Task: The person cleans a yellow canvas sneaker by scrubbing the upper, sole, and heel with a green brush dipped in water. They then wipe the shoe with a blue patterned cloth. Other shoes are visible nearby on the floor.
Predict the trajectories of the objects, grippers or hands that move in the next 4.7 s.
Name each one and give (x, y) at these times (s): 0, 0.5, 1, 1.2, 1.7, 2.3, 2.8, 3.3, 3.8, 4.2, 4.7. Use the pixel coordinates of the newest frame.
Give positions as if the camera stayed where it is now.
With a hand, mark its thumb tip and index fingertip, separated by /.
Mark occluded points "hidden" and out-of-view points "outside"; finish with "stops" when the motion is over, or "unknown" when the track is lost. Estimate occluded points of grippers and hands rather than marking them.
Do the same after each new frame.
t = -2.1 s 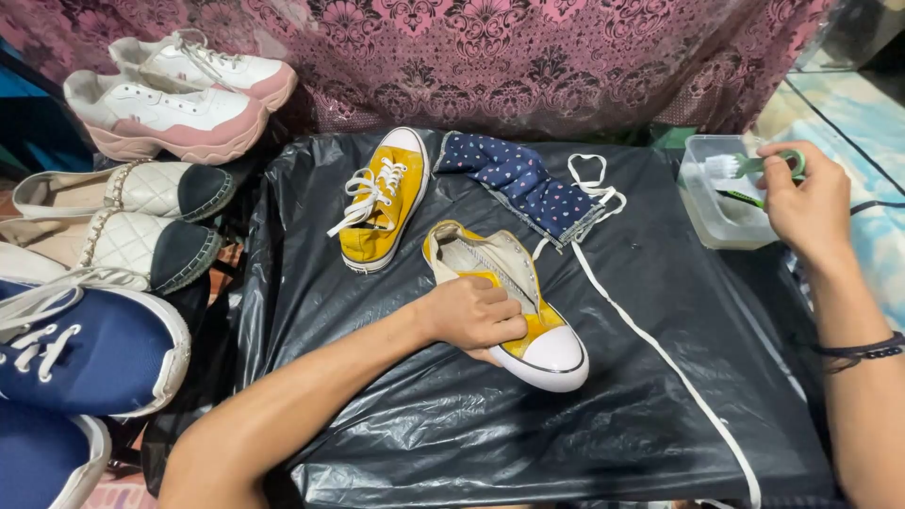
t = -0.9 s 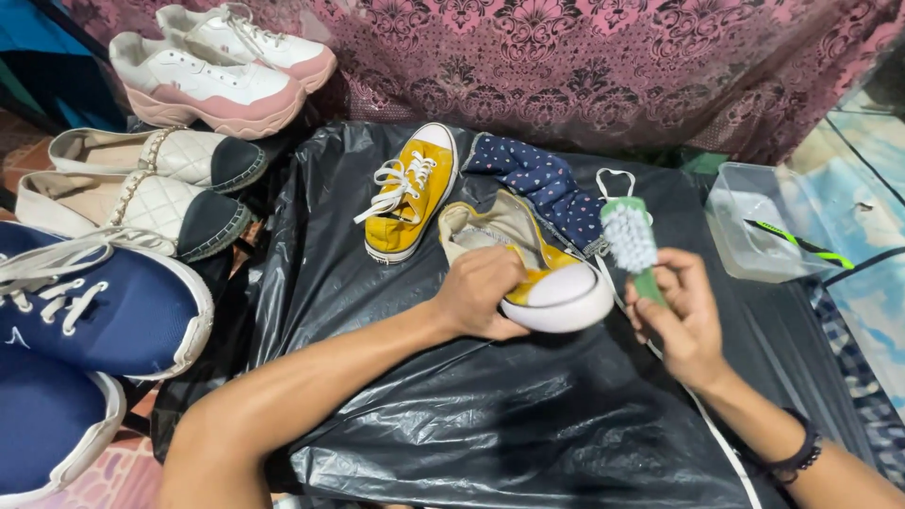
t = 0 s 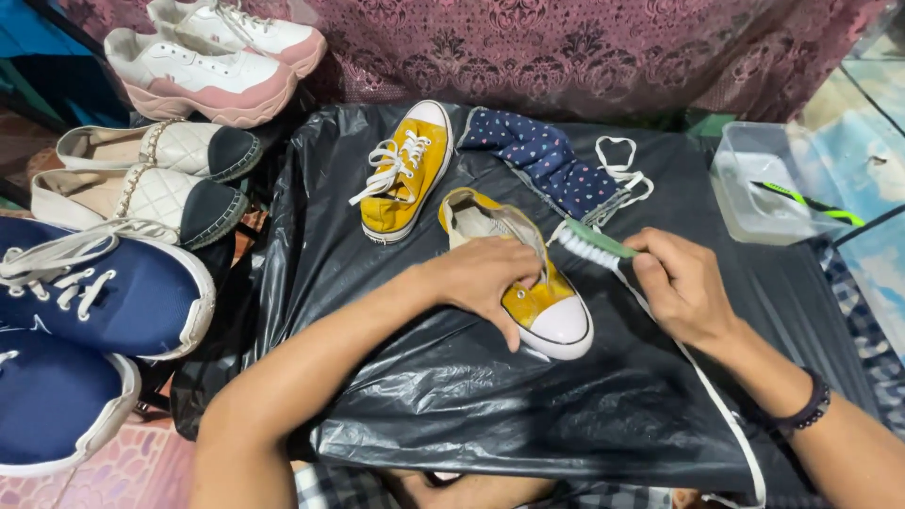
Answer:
unlaced yellow canvas sneaker: (520, 276) (521, 270) (520, 269) (508, 263) (469, 283) (469, 281) (475, 282) (486, 303) (489, 290) (479, 281) (486, 296)
green scrub brush: (615, 250) (593, 307) (622, 260) (634, 242) (607, 248) (591, 252) (596, 264) (591, 267) (596, 263) (617, 251) (612, 231)
left hand: (511, 352)/(519, 281) (514, 307)/(514, 279) (527, 291)/(502, 270) (536, 276)/(505, 270) (504, 233)/(502, 262) (495, 233)/(495, 267) (504, 248)/(506, 258) (514, 272)/(497, 289) (510, 261)/(486, 283) (498, 249)/(482, 279) (507, 269)/(480, 287)
right hand: (642, 251)/(620, 259) (595, 288)/(635, 289) (638, 256)/(643, 271) (645, 251)/(655, 239) (622, 270)/(615, 239) (614, 273)/(602, 246) (609, 284)/(609, 255) (604, 284)/(603, 257) (606, 280)/(601, 255) (629, 269)/(628, 242) (631, 254)/(623, 226)

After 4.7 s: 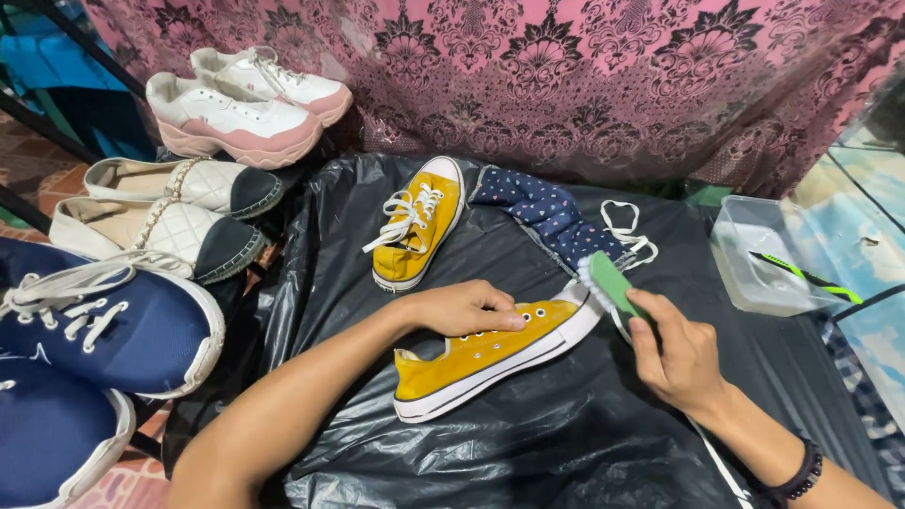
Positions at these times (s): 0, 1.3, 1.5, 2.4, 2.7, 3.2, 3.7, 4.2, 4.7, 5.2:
unlaced yellow canvas sneaker: (495, 351) (491, 350) (493, 345) (496, 348) (505, 338) stops
green scrub brush: (619, 294) (588, 346) (619, 289) (578, 332) (594, 302) (541, 383) (533, 397) (555, 355) (580, 311) (559, 310)
left hand: (517, 325)/(489, 341) (514, 317)/(478, 335) (516, 311)/(481, 331) (524, 314)/(497, 331) (521, 301)/(499, 326) (523, 301)/(503, 325) (522, 302)/(503, 327) (523, 302)/(508, 328) (522, 295)/(497, 328) (523, 299)/(500, 328)
right hand: (638, 318)/(630, 290) (609, 369)/(596, 341) (632, 309)/(629, 287) (600, 347)/(589, 321) (613, 323)/(605, 295) (565, 407)/(545, 372) (560, 415)/(535, 384) (581, 364)/(558, 341) (594, 313)/(574, 298) (559, 271)/(584, 290)

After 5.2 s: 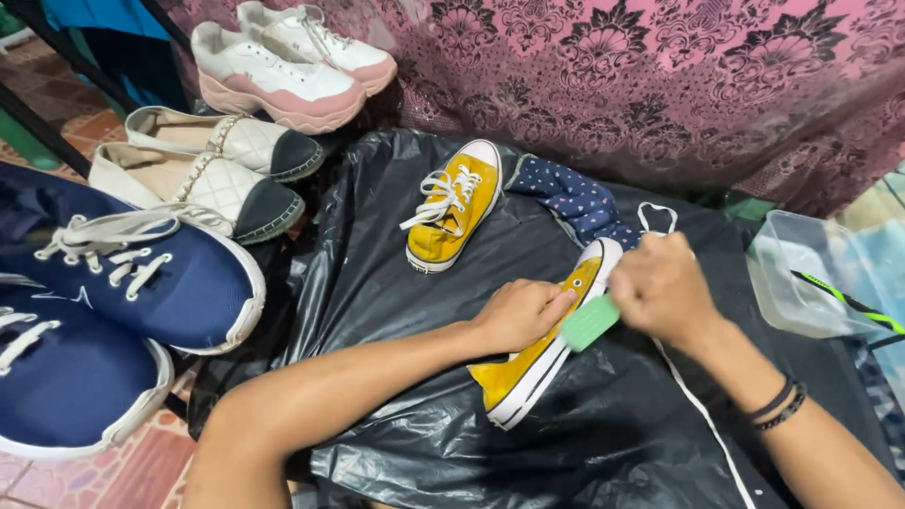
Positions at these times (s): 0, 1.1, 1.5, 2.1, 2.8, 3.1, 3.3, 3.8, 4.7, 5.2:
green scrub brush: (605, 312) (575, 368) (597, 345) (588, 359) (585, 363) (654, 281) (593, 365) (608, 325) (643, 277) (639, 281)
right hand: (613, 273)/(633, 294) (589, 338)/(610, 344) (610, 314)/(632, 320) (604, 331)/(626, 335) (592, 334)/(616, 334) (674, 249)/(692, 271) (603, 321)/(619, 330) (621, 289)/(631, 298) (657, 250)/(678, 285) (653, 258)/(672, 285)

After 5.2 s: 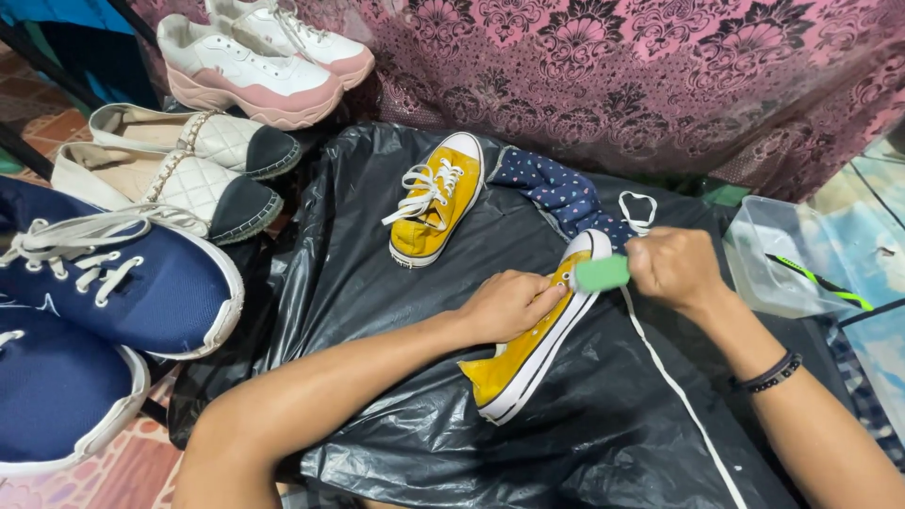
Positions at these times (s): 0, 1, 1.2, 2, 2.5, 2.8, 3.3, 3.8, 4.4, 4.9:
green scrub brush: (621, 270) (608, 282) (583, 321) (593, 303) (582, 325) (553, 375) (558, 357) (581, 328) (621, 282) (627, 273)
right hand: (633, 247)/(652, 273) (623, 262)/(641, 269) (599, 294)/(617, 301) (612, 275)/(629, 283) (597, 295)/(620, 301) (558, 346)/(586, 348) (568, 327)/(589, 325) (590, 302)/(612, 302) (634, 258)/(652, 268) (640, 251)/(661, 267)

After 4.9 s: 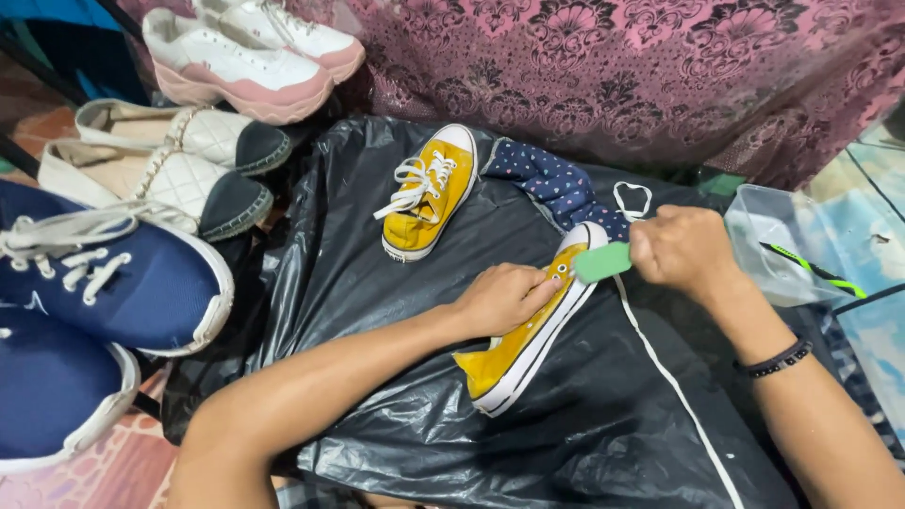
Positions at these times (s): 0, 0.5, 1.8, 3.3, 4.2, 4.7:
green scrub brush: (621, 257) (610, 269) (593, 295) (554, 376) (562, 369) (555, 387)
left hand: (555, 283)/(523, 305) (553, 285)/(526, 305) (551, 285)/(542, 295) (553, 278)/(531, 300) (552, 282)/(528, 303) (557, 301)/(547, 305)
right hand: (633, 235)/(656, 250) (621, 244)/(643, 258) (600, 269)/(631, 274) (561, 383)/(561, 376) (583, 384)/(560, 361) (574, 408)/(557, 378)

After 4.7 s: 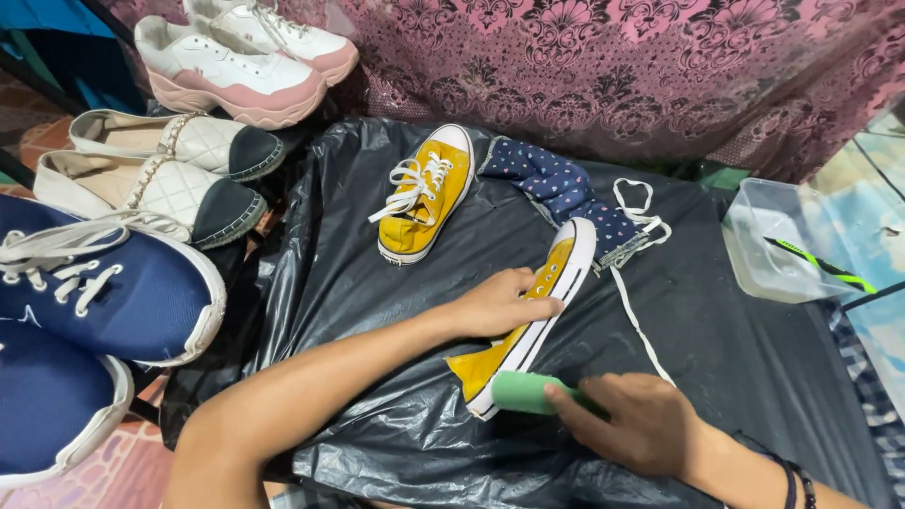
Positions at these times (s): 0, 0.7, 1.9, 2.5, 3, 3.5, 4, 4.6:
unlaced yellow canvas sneaker: (530, 320) (525, 306) (526, 306) (527, 309) (529, 302) (529, 303) (524, 303) (520, 303)
green scrub brush: (550, 396) (545, 405) (534, 403) (561, 356) (539, 405) (547, 401) (543, 404) (547, 373)
left hand: (553, 308)/(543, 311) (544, 286)/(541, 285) (544, 287)/(539, 288) (545, 287)/(538, 288) (545, 288)/(537, 281) (545, 289)/(541, 283) (547, 280)/(529, 300) (545, 278)/(532, 298)
right hand: (570, 417)/(551, 387) (567, 420)/(544, 391) (563, 422)/(542, 400) (585, 370)/(569, 347) (570, 411)/(545, 397) (577, 400)/(552, 390) (549, 412)/(541, 377) (555, 374)/(556, 350)

